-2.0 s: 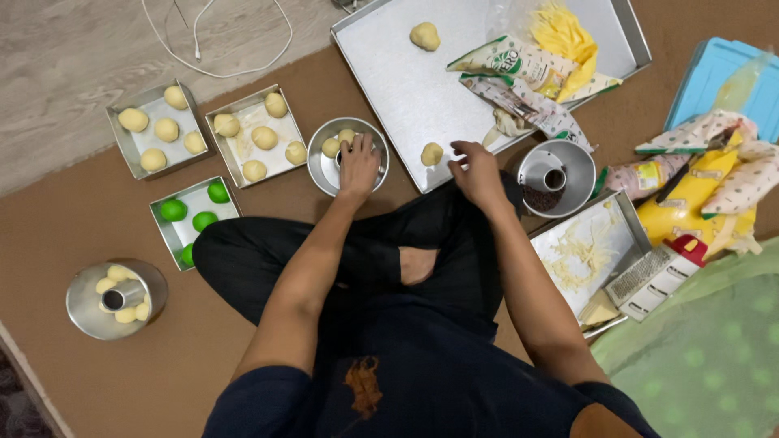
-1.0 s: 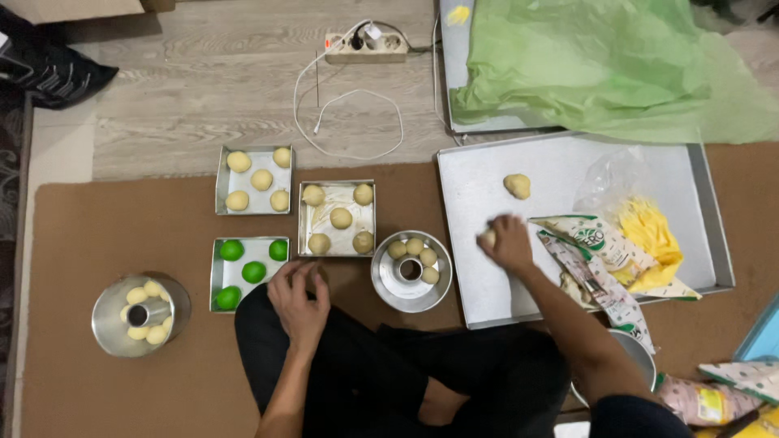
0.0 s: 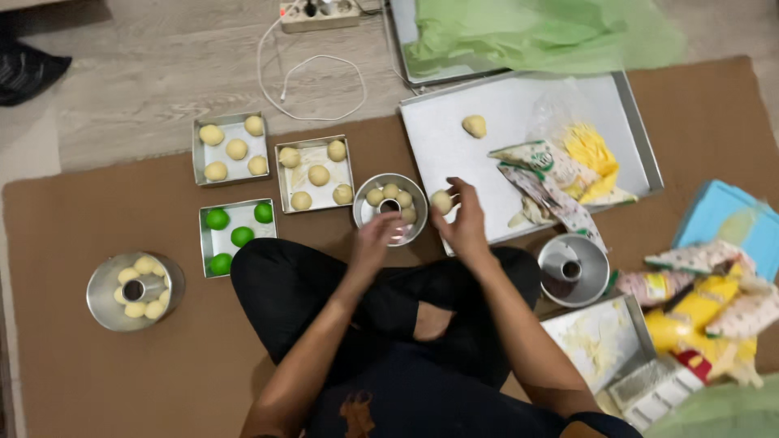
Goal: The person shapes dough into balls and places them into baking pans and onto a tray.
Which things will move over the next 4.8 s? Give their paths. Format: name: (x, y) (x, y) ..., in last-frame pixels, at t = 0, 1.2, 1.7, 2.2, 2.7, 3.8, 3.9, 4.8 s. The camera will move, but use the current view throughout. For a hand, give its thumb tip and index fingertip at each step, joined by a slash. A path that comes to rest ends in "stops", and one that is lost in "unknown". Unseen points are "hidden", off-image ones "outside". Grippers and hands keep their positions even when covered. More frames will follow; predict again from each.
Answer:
pale dough ball: (442, 202) (414, 235) (413, 248) (409, 251) (398, 253) (399, 280) (396, 279) (399, 244)
left hand: (395, 227)/(397, 215) (419, 256)/(422, 228) (415, 257)/(422, 233) (420, 269)/(424, 243) (408, 267)/(407, 244) (405, 294)/(408, 274) (404, 293)/(406, 271) (410, 236)/(414, 223)
right hand: (437, 216)/(453, 188) (423, 259)/(424, 246) (419, 267)/(421, 254) (418, 264)/(415, 257) (410, 275)/(408, 266) (408, 287)/(404, 283) (407, 288)/(404, 281) (458, 279)/(463, 256)

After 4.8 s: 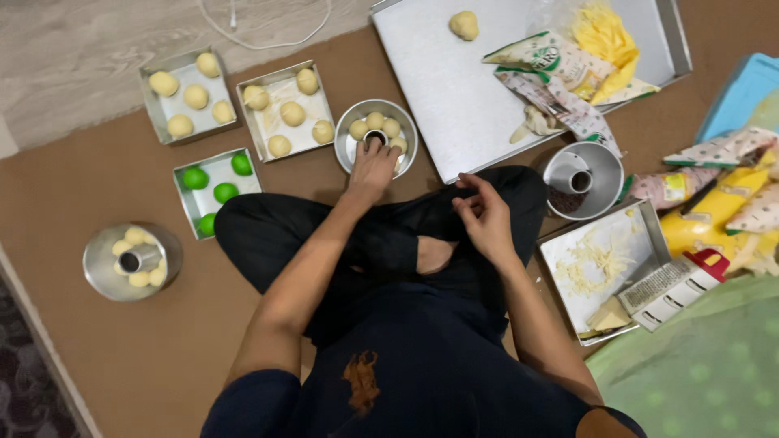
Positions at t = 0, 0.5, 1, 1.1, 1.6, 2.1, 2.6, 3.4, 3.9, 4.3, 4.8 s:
pale dough ball: (390, 175) (390, 156) stops
pale dough ball: (464, 26) (464, 26) (438, 64) (438, 70) (434, 29) hidden hidden hidden (444, 109) (399, 171) (394, 192)
left hand: (402, 168)/(405, 153) (365, 161)/(364, 144) (312, 187)/(311, 173) (312, 187)/(311, 175) (314, 183)/(312, 172) (315, 184)/(311, 172) (318, 186)/(313, 175) (317, 183)/(313, 172) (311, 180)/(309, 171) (407, 171)/(405, 156) (394, 192)/(393, 171)
right hand: (458, 208)/(462, 182) (456, 61)/(459, 38) (424, 71)/(447, 35) (428, 39)/outside (414, 47)/(423, 27) (412, 61)/(420, 51) (428, 65)/(431, 61) (441, 69)/(444, 60) (434, 113)/(434, 102) (402, 191)/(408, 163) (399, 201)/(402, 191)

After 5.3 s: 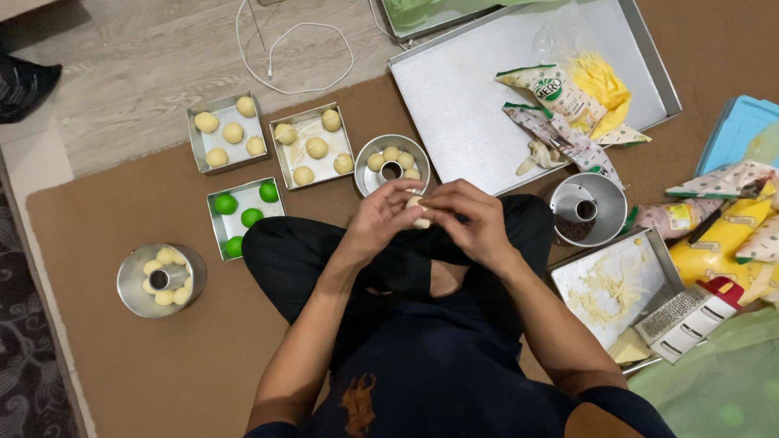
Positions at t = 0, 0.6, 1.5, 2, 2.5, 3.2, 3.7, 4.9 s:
pale dough ball: (419, 212) (407, 218) (402, 216) (406, 218) (401, 207) (399, 236) (398, 211) (396, 197)
left hand: (422, 215)/(423, 191) (408, 218)/(411, 201) (418, 229)/(417, 209) (412, 221)/(416, 204) (409, 221)/(412, 198) (407, 244)/(410, 226) (415, 230)/(408, 200) (408, 205)/(391, 205)
right hand: (424, 218)/(423, 204) (411, 230)/(410, 216) (413, 230)/(409, 219) (414, 221)/(409, 216) (416, 221)/(411, 216) (412, 245)/(410, 232) (414, 216)/(412, 210) (478, 229)/(473, 217)

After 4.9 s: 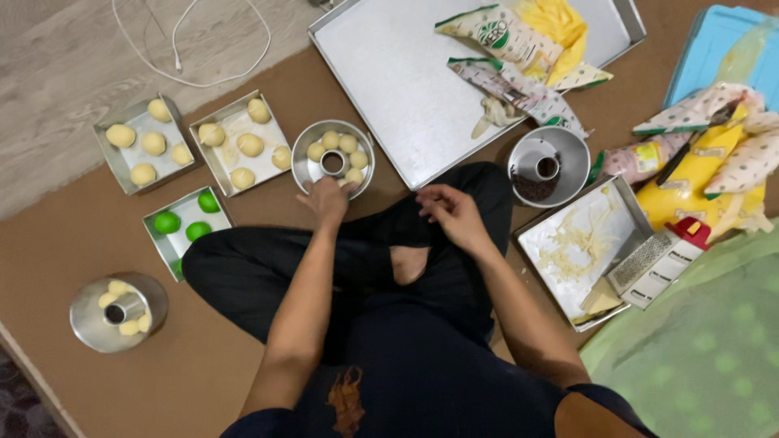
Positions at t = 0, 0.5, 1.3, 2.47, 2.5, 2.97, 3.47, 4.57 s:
round tube pan with dough balls: (332, 161) (332, 161) (332, 161) (328, 165) (325, 164) (343, 162) (288, 169) (102, 349)
round tube pan with dough balls: (118, 313) (118, 313) (118, 313) (118, 313) (118, 313) (118, 313) (58, 299) (64, 284)
left hand: (356, 190)/(338, 193) (351, 192)/(336, 195) (342, 141)/(330, 137) (377, 188)/(366, 175) (372, 190)/(363, 175) (133, 323)/(119, 315) (56, 305)/(101, 291) (148, 366)/(134, 361)
right hand: (426, 210)/(420, 198) (435, 195)/(430, 182) (392, 211)/(392, 202) (378, 210)/(383, 197) (375, 207)/(381, 194) (364, 187)/(374, 184) (327, 197)/(331, 189) (434, 170)/(441, 152)

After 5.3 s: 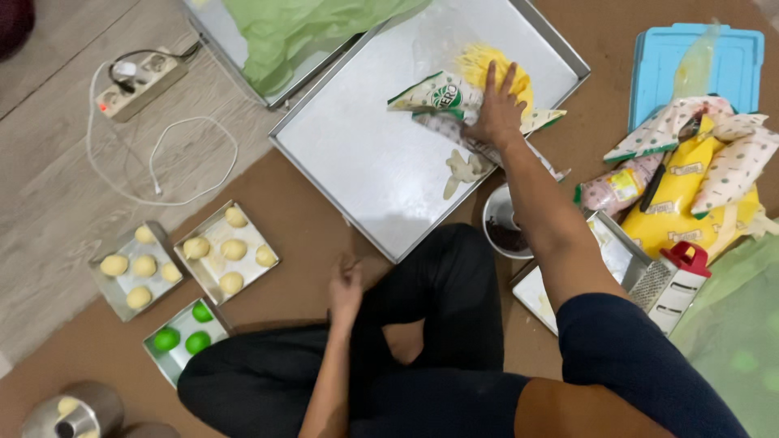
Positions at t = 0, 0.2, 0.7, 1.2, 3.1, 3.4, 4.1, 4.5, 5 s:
large metal baking tray: (428, 112) (429, 115) (417, 115) (406, 118) hidden hidden (82, 119) outside (470, 3)
bunch of filled piping bags: (475, 102) (488, 82) (528, 76) (677, 96) (701, 110) stops
left hand: (357, 264)/(344, 250) (380, 219)/(363, 219) (353, 218)/(356, 224) (338, 219)/(340, 225) unknown
right hand: (460, 140)/(498, 62) (479, 110)/(526, 55) (523, 52)/(522, 45) (687, 40)/(718, 44) (725, 65)/(752, 56) (702, 109)/(739, 110) (580, 69)/(538, 51) outside (583, 154)/(577, 126)

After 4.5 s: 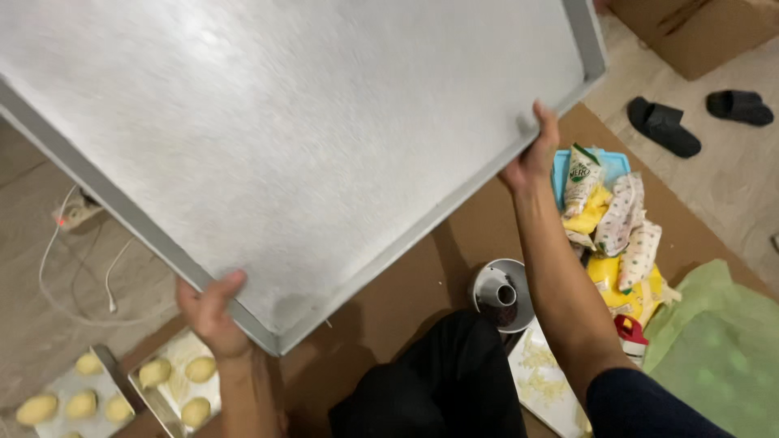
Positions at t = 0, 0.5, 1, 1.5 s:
large metal baking tray: (286, 103) (443, 139) (542, 278) outside
left hand: (236, 280)/(201, 230) (330, 205)/(324, 166) (347, 258)/(353, 231) outside
right hand: (538, 107)/(522, 91) (530, 252)/(521, 229) outside/(697, 435) outside

